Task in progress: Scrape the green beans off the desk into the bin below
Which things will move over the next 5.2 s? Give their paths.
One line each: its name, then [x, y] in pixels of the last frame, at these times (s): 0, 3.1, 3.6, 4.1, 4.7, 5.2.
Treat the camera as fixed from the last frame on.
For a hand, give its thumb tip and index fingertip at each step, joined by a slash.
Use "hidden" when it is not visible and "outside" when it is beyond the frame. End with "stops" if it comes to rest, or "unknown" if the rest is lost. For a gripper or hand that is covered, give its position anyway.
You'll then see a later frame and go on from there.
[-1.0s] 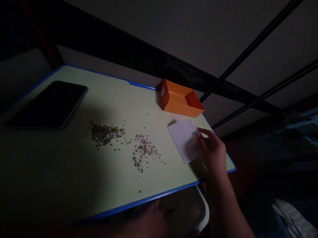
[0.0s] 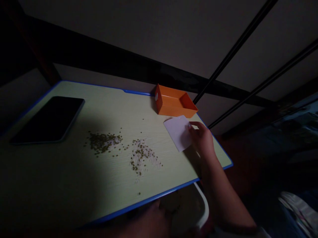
white plastic scraper: [179, 132] [165, 178] [151, 200] [185, 159] [177, 156] [185, 159]
pile of green beans mixed with rice: [142, 155] [145, 150] stops
right hand: [187, 127]/[186, 125] [195, 213]/[177, 188] [175, 225]/[163, 209] [203, 176]/[193, 171] [189, 154]/[185, 144] [198, 158]/[196, 147]

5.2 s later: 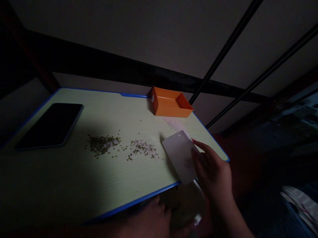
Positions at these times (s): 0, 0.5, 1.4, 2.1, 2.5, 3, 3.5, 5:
white plastic scraper: [181, 156] [171, 158] [174, 162] [170, 165] [173, 164] [176, 164] [172, 166] [177, 148]
right hand: [193, 155]/[191, 144] [182, 158]/[175, 147] [189, 161]/[183, 153] [187, 166]/[180, 155] [189, 165]/[182, 155] [191, 164]/[184, 155] [187, 164]/[180, 155] [185, 141]/[183, 139]

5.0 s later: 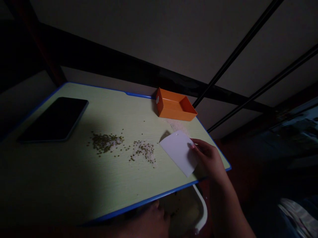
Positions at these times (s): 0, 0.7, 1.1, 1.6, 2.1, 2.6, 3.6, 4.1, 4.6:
white plastic scraper: [180, 151] [168, 148] [160, 154] [165, 153] [160, 154] [163, 156] [187, 153] [185, 158] [186, 159]
pile of green beans mixed with rice: [143, 151] [144, 151] [139, 154] [141, 154] [137, 157] stops
left hand: [163, 234]/[162, 231] [164, 237]/[165, 234] outside/[167, 237] outside/[168, 236] outside/[174, 233] outside/[173, 233] outside unknown
right hand: [189, 145]/[186, 142] [176, 140]/[174, 139] [172, 146]/[169, 143] [175, 146]/[173, 143] [172, 148]/[169, 143] [174, 150]/[170, 146] [196, 147]/[195, 145] [193, 150]/[192, 148] [195, 151]/[193, 149]

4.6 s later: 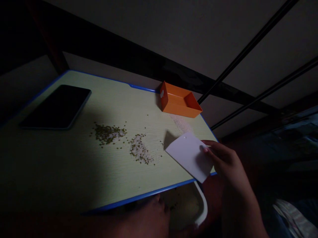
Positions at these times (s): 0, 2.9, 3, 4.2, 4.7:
white plastic scraper: [190, 155] [187, 157] [185, 157] [189, 168] [186, 167]
left hand: outside/[177, 225] outside/[182, 230] outside/[183, 232] unknown
right hand: [200, 147]/[197, 146] [197, 146]/[192, 144] [195, 146]/[190, 144] [199, 157]/[196, 153] [197, 158]/[193, 153]

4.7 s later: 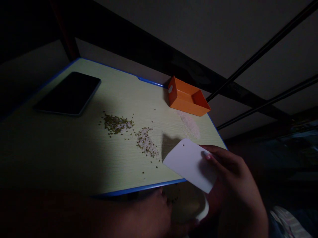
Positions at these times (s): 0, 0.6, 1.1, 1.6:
white plastic scraper: [191, 164] [181, 163] [179, 164] [183, 169]
right hand: [203, 156]/[199, 150] [193, 155]/[188, 148] [192, 156]/[185, 151] [196, 160]/[189, 155]

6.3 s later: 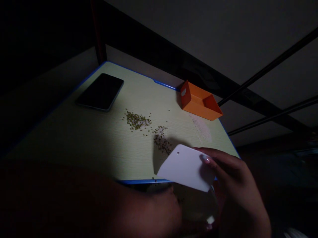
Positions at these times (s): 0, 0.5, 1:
white plastic scraper: [187, 167] [183, 170] [209, 165]
right hand: [202, 158]/[194, 154] [198, 162]/[188, 154] [227, 168]/[225, 169]

